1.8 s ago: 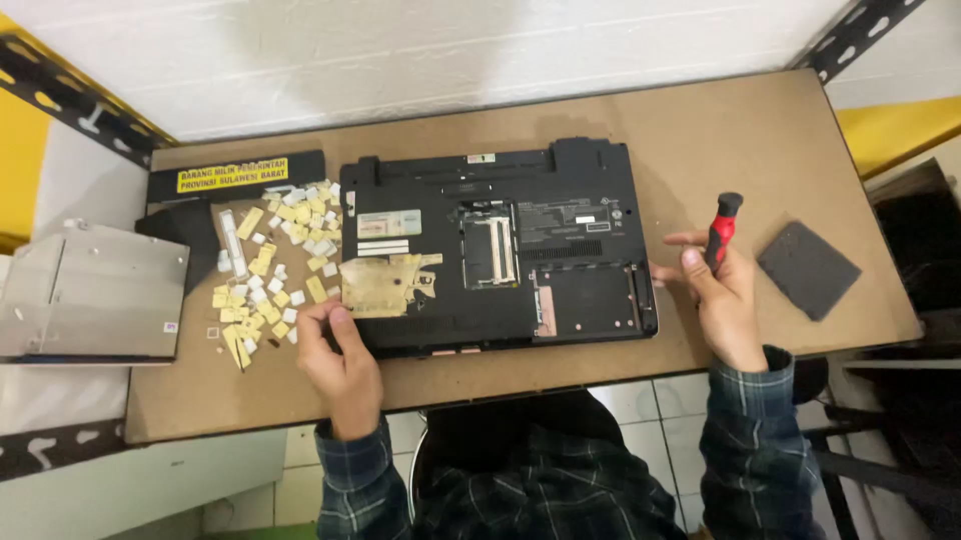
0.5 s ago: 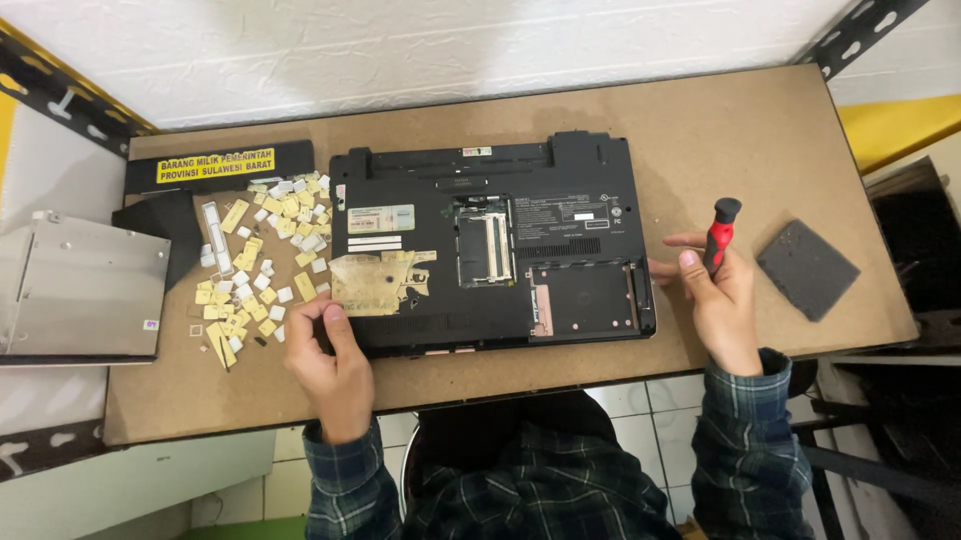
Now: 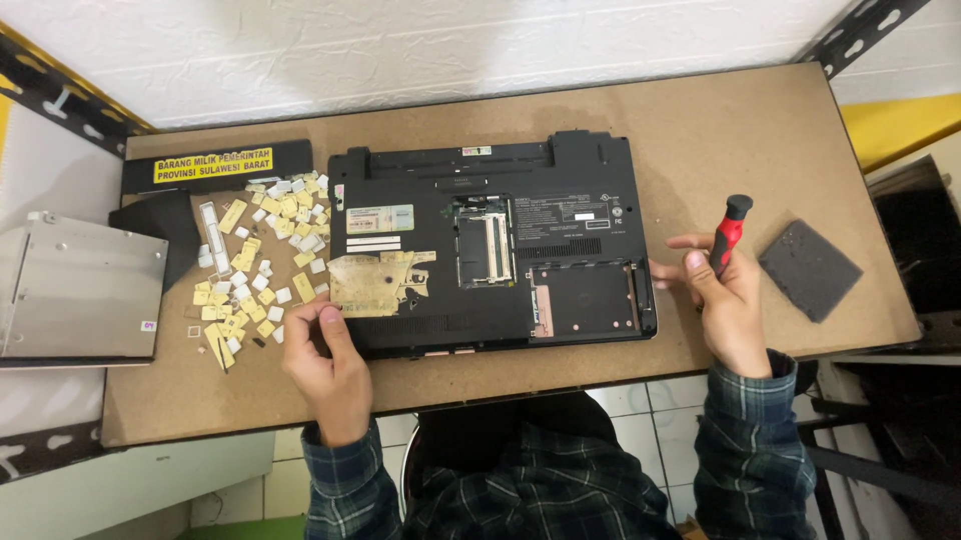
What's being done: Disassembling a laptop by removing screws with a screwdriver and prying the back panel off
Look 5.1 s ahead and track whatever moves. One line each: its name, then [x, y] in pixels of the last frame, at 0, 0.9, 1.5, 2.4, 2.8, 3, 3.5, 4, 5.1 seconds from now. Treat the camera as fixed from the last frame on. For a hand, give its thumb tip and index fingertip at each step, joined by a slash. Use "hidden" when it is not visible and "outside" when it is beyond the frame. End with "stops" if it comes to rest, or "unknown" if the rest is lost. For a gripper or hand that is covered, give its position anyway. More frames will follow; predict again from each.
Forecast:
black laptop: [491, 247] [491, 247] [491, 247] [491, 247] [491, 247] [491, 247] [489, 243] [486, 232] [485, 225]
red and black screwdriver: [725, 243] [729, 245] [773, 249] [697, 229] [678, 230] [687, 233] [698, 231] [717, 231] [733, 236]
left hand: [324, 310]/[332, 312] [321, 312]/[331, 313] [504, 290]/[503, 288] [340, 135]/[348, 134] [323, 151]/[320, 155] [324, 156]/[327, 156] [322, 151]/[325, 157] [292, 128]/[301, 131] [255, 118]/[269, 122]
right hand: [691, 249]/[672, 242] [696, 251]/[675, 246] [731, 245]/[718, 245] [670, 239]/[655, 250] [650, 243]/[644, 266] [656, 246]/[689, 274] [675, 254]/[643, 246] [685, 257]/[652, 242] [689, 272]/[659, 236]

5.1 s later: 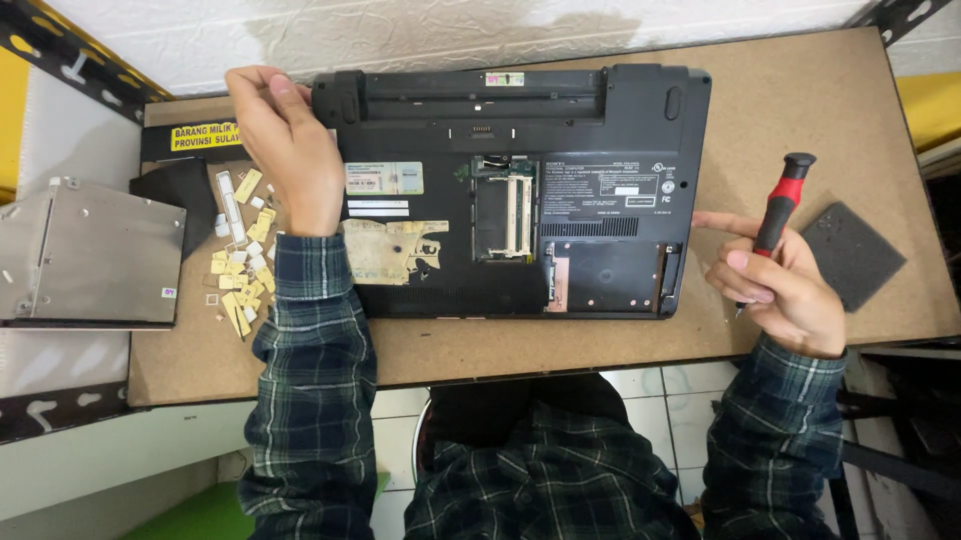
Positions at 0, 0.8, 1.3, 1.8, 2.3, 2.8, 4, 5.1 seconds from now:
black laptop: [508, 202] [519, 207] [526, 214] [536, 217] [555, 219] stops
left hand: [269, 83]/[284, 88] [293, 89]/[303, 90] [331, 101]/[340, 103] [358, 115]/[363, 119] [377, 123]/[385, 130] [389, 129]/[393, 134] [348, 281]/[358, 279] [355, 299]/[354, 295]
right hand: [724, 258]/[692, 218] [731, 254]/[702, 221] [728, 247]/[698, 221] [731, 240]/[704, 222] [741, 229]/[717, 213] [739, 230]/[721, 218] [731, 232]/[710, 213] [750, 230]/[726, 209]

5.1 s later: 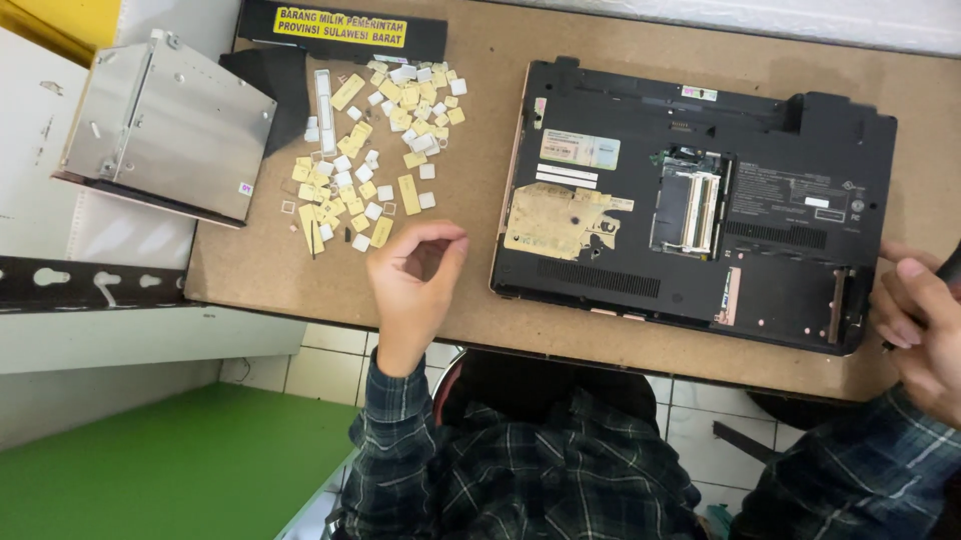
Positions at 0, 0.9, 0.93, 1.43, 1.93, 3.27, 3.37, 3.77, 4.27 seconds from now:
black laptop: [691, 206] [691, 206] [691, 206] [691, 206] [691, 206] [767, 187] [761, 191] [766, 196] [791, 182]
red and black screwdriver: [947, 270] [956, 263] [956, 264] outside [934, 78] hidden hidden hidden hidden
left hand: [465, 240]/[468, 236] [459, 231]/[460, 223] [458, 232]/[460, 223] [475, 189]/[484, 184] [540, 58]/[547, 50] [512, 6]/outside [512, 3]/outside [538, 20]/[541, 11] outside
right hand: [899, 267]/[873, 239] [896, 265]/[873, 245] [896, 266]/[874, 246] [898, 241]/[892, 223] [862, 86]/[881, 91] unknown

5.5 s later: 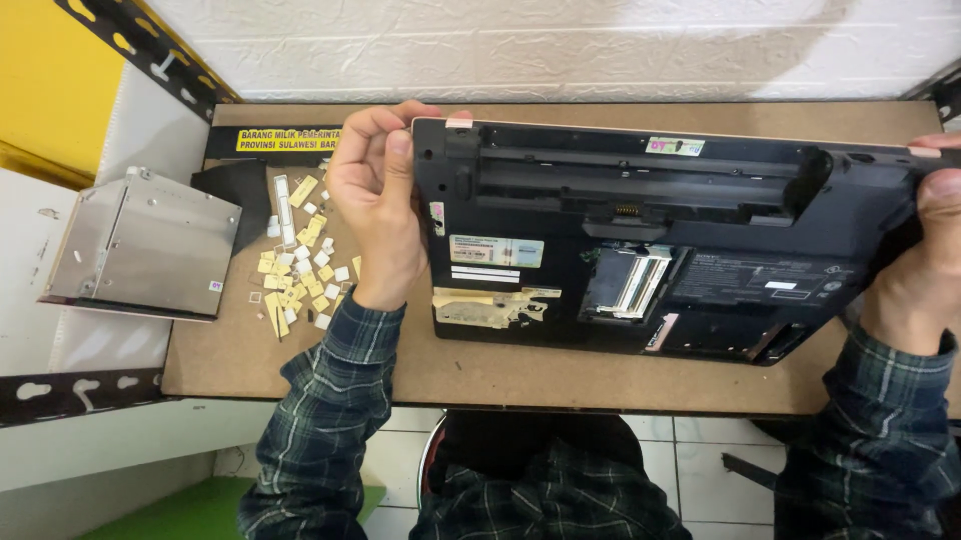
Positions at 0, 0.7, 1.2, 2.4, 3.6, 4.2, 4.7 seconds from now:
black laptop: [643, 246] [628, 251] [600, 281] stops
red and black screwdriver: hidden [954, 157] [833, 144] [820, 146] stops
left hand: [403, 134]/[401, 131] [422, 126]/[425, 127] [432, 163]/[440, 160] [568, 207]/[576, 196] [563, 196]/[568, 199] [559, 216]/[563, 213] [562, 210]/[560, 218]
right hand: [945, 174]/[919, 152] [858, 126]/[928, 125] [743, 164]/[787, 135] [733, 166]/[778, 139] [750, 158]/[774, 134] stops

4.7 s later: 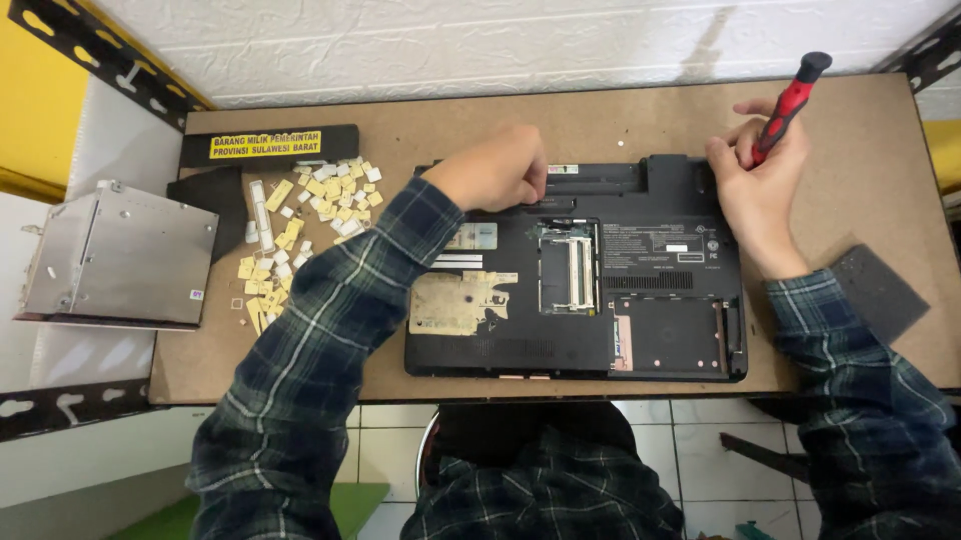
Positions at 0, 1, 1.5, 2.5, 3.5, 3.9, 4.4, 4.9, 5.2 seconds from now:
red and black screwdriver: [779, 118] [799, 116] [819, 122] [824, 126] [689, 103] [666, 144] [673, 152] [676, 157] [674, 164]
tiny silver screw: [541, 187] [541, 187] hidden hidden [538, 206] [541, 187] [549, 176] stops
left hand: [534, 199]/[533, 208] [530, 182]/[534, 189] [529, 195]/[529, 206] [527, 193]/[527, 206] [533, 187]/[536, 188] [530, 174]/[540, 159] [538, 179]/[545, 164] stops
right hand: [715, 139]/[735, 113] [729, 125]/[751, 103] [756, 117]/[767, 108] [765, 120]/[770, 108] [657, 123]/[646, 113] [627, 155]/[628, 142] [624, 165]/[632, 153] [622, 168]/[636, 159] [612, 176]/[626, 165]

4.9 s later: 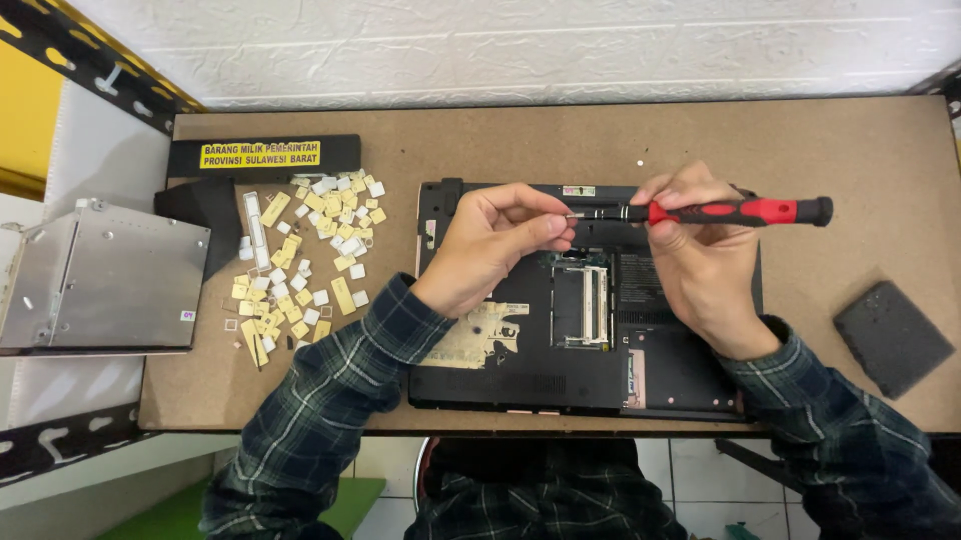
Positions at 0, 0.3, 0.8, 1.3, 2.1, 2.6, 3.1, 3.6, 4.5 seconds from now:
red and black screwdriver: [716, 212] [714, 220] [692, 199] [583, 172] [488, 157] [508, 218] [513, 206] [520, 209] [563, 193]
left hand: [563, 222]/[568, 206] [567, 226]/[569, 206] [604, 253]/[601, 149] [601, 198]/[597, 168] [513, 176]/[504, 150] [535, 234]/[524, 202] [541, 226]/[527, 200] [546, 225]/[534, 200] [573, 207]/[567, 187]
right hand: [655, 219]/[670, 208] [644, 227]/[659, 215] [614, 223]/[623, 199] [592, 240]/[601, 163] [587, 208]/[652, 185] [614, 194]/[655, 171] [615, 193]/[653, 170] [615, 193]/[653, 170] [598, 189]/[635, 189]

